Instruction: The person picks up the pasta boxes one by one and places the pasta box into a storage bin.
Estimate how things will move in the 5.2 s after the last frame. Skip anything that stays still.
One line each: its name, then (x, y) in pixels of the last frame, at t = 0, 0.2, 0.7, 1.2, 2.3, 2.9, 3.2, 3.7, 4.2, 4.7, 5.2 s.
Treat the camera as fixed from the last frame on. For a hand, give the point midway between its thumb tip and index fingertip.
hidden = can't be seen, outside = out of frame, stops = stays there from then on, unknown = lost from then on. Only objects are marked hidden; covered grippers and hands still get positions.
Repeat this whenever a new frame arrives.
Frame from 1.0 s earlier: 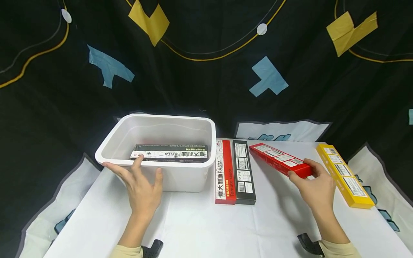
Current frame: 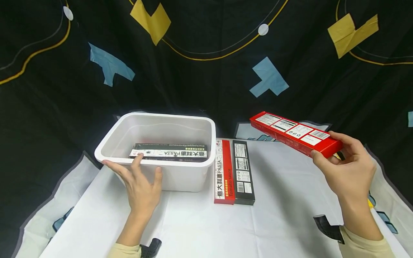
red pasta box: (294, 133) (289, 127) (263, 119) (224, 123) (166, 152) (169, 159) stops
right hand: (318, 140) (315, 134) (296, 126) (259, 122) (184, 141) (189, 145) (214, 141) (240, 153) (239, 175) (238, 186) (238, 190)

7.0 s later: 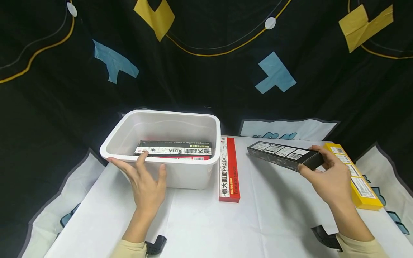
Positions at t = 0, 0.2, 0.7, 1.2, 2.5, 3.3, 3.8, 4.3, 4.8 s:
black pasta box: (284, 156) (289, 149) (285, 130) (263, 114) (181, 125) (170, 129) (173, 143) stops
right hand: (299, 155) (307, 150) (315, 132) (299, 113) (205, 114) (191, 118) (202, 119) (229, 137) (229, 169)

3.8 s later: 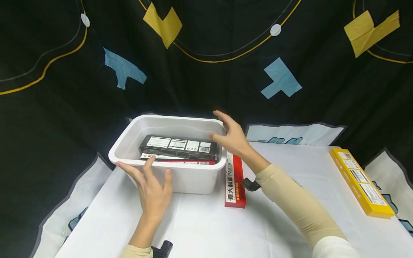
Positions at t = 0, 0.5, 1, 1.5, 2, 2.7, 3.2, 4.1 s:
red pasta box: (234, 175) (234, 175) (234, 175) (234, 170) (236, 169) (255, 164) (273, 142) (227, 134)
right hand: (208, 123) (235, 142) (234, 174) (223, 192) (229, 190) (265, 168) (291, 149) (261, 128)

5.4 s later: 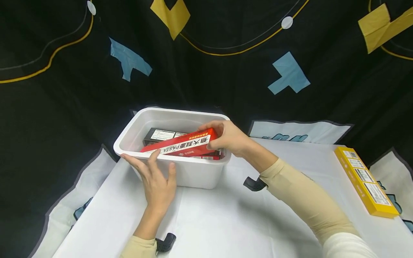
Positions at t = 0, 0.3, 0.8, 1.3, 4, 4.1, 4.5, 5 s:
yellow pasta box: (365, 180) (365, 180) (365, 180) (365, 180) (364, 177) (365, 176) (365, 172) (358, 152)
right hand: (198, 138) (198, 143) (206, 136) (234, 127) (379, 201) (382, 198) (392, 184) (389, 157)

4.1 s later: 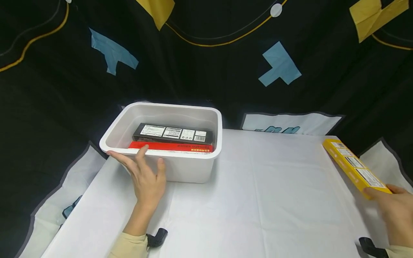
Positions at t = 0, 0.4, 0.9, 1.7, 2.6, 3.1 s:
yellow pasta box: (355, 167) (355, 164) (348, 143) (272, 105) (188, 112) hidden
right hand: (371, 188) (381, 174) (378, 148) (310, 107) (220, 104) unknown

